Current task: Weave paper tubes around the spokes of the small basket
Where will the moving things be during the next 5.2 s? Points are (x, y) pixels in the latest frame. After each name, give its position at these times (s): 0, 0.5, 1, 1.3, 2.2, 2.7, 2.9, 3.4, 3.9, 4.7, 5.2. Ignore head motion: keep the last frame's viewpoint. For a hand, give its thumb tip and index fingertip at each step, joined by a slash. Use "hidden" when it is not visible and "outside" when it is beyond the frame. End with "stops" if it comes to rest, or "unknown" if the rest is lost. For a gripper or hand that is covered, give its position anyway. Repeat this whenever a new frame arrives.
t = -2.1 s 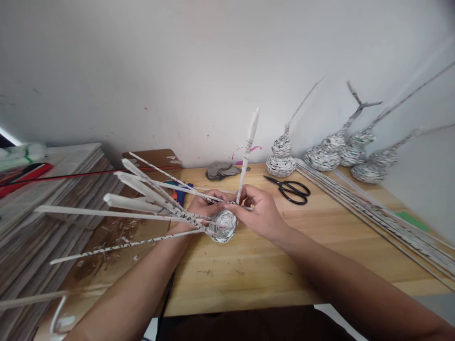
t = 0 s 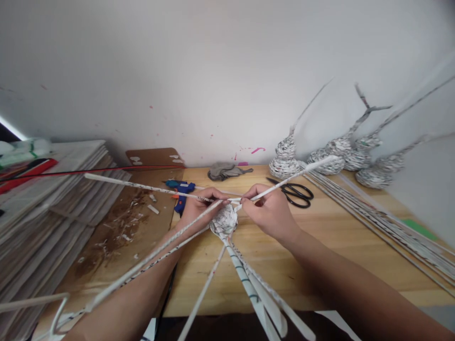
small woven paper basket with spokes: (224, 221) (218, 224) (219, 225) (220, 224) (219, 222) (214, 214) (210, 210) (213, 211) (214, 210) (214, 213) (220, 220)
long rolled paper tube: hidden hidden hidden hidden hidden hidden hidden hidden hidden outside (364, 193)
left hand: (232, 202)/(226, 202) (227, 202)/(223, 201) (228, 205)/(224, 203) (228, 204)/(224, 203) (227, 202)/(225, 201) (223, 196)/(215, 192) (220, 194)/(212, 190) (220, 194)/(215, 190) (222, 195)/(216, 191) (224, 198)/(218, 193) (227, 203)/(225, 199)
right hand: (243, 201)/(245, 204) (235, 209)/(230, 198) (236, 211)/(231, 207) (237, 209)/(232, 203) (236, 207)/(230, 203) (239, 203)/(236, 195) (259, 199)/(255, 200) (393, 231)/(396, 234) (393, 235)/(391, 234) (436, 211)/(432, 218) (384, 181)/(377, 186)

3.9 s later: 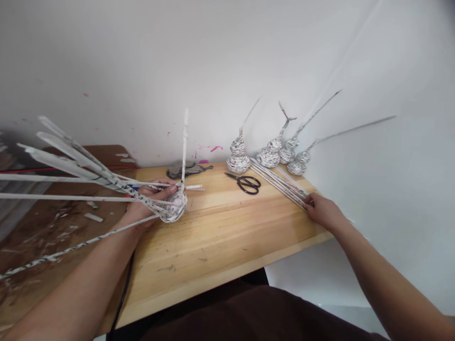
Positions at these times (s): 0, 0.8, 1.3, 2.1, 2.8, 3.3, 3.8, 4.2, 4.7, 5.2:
small woven paper basket with spokes: (173, 205) (174, 206) (180, 212) (180, 215) (181, 215) (180, 214) (182, 215) (180, 213) (180, 215) (172, 209)
long rolled paper tube: hidden (323, 141) (268, 165) (259, 168) (256, 166) (258, 178) (260, 178) (262, 179) (265, 181) (256, 172)
left hand: (181, 188)/(175, 186) (183, 191)/(178, 188) (187, 195)/(185, 193) (189, 195)/(188, 194) (188, 196)/(188, 195) (188, 194)/(186, 193) (190, 196)/(188, 195) (188, 194)/(186, 194) (188, 195)/(187, 195) (177, 188)/(176, 187)
right hand: (306, 204)/(306, 204) (315, 180)/(316, 185) (275, 156)/(272, 159) (267, 162)/(263, 161) (249, 166)/(244, 164) (228, 185)/(222, 183) (212, 188)/(209, 189) (208, 189)/(205, 189) (203, 190)/(201, 191) (195, 184)/(194, 177)

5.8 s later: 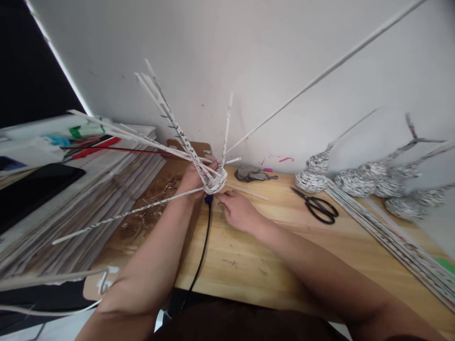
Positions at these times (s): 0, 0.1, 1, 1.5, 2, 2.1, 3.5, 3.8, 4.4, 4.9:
small woven paper basket with spokes: (215, 180) (216, 180) (215, 182) (202, 172) (215, 181) (219, 184) (233, 201) (234, 202) (235, 202) (232, 198)
long rolled paper tube: (316, 81) (328, 79) (337, 81) (250, 67) (330, 88) (338, 103) (347, 163) (344, 171) (343, 180) (340, 183)
left hand: (221, 164)/(216, 164) (221, 164)/(217, 164) (222, 165)/(219, 164) (208, 154)/(203, 155) (222, 164)/(217, 164) (226, 167)/(222, 168) (243, 186)/(239, 184) (245, 187)/(239, 184) (245, 189)/(241, 187) (242, 184)/(238, 183)
right hand: (221, 204)/(211, 196) (219, 204)/(208, 196) (219, 220)/(219, 225) unknown

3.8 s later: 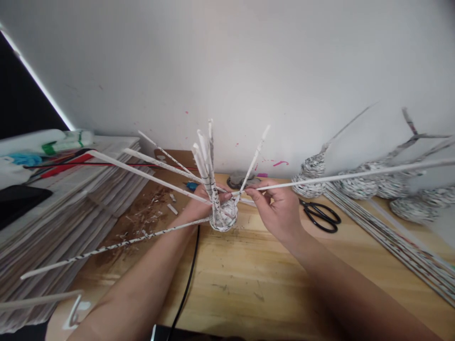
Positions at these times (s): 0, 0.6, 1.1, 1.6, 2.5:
small woven paper basket with spokes: (224, 215) (225, 216) (221, 212) (219, 210) (200, 195)
long rolled paper tube: (341, 177) (342, 188) (338, 192) (338, 193) (339, 178)
left hand: (235, 198)/(230, 194) (235, 201)/(232, 197) (232, 195)/(228, 194) (230, 193)/(225, 192) (207, 175)/(202, 174)
right hand: (249, 189)/(248, 191) (245, 192)/(250, 198) (249, 191)/(253, 197) (255, 188)/(258, 194) (253, 182)/(255, 188)

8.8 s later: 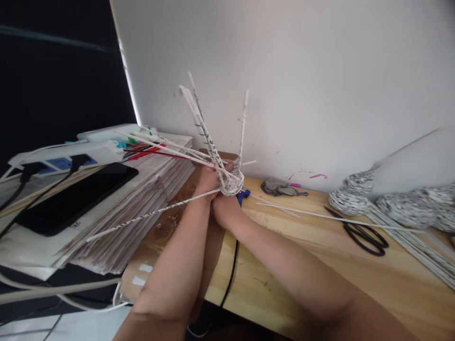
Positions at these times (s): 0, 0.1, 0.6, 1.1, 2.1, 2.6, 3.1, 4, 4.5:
small woven paper basket with spokes: (231, 182) (231, 182) (247, 196) (249, 199) (250, 201) (252, 204) (252, 204) (250, 196) (240, 185)
left hand: (238, 164)/(231, 167) (238, 165)/(232, 167) (252, 183)/(249, 180) (256, 187)/(255, 185) (259, 189)/(255, 187) (258, 188)/(257, 186) (259, 187)/(257, 186) (257, 182)/(252, 180) (244, 168)/(238, 167)

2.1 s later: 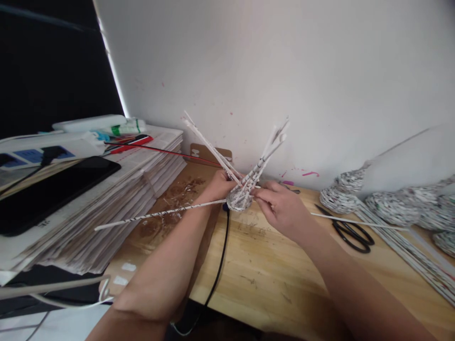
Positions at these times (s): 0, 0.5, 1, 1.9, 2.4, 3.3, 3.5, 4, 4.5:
small woven paper basket with spokes: (240, 198) (242, 201) (242, 201) (240, 193) (229, 182) (235, 188) (235, 188) (234, 187) (244, 203)
blue hot glue gun: (226, 207) (226, 207) (226, 207) (226, 207) (233, 196) (245, 197) (266, 188) (348, 196) (321, 203)
left hand: (250, 186)/(246, 184) (249, 185)/(248, 183) (249, 185)/(248, 183) (247, 179)/(243, 177) (234, 164)/(229, 163) (241, 168)/(236, 166) (242, 167)/(235, 165) (242, 169)/(236, 169) (253, 185)/(249, 184)
right hand: (259, 198)/(249, 197) (263, 207)/(248, 194) (259, 210)/(248, 198) (258, 196)/(257, 207) (225, 199)/(234, 206) (241, 203)/(242, 202) (262, 200)/(263, 195) (333, 203)/(321, 204) (309, 214)/(296, 214)

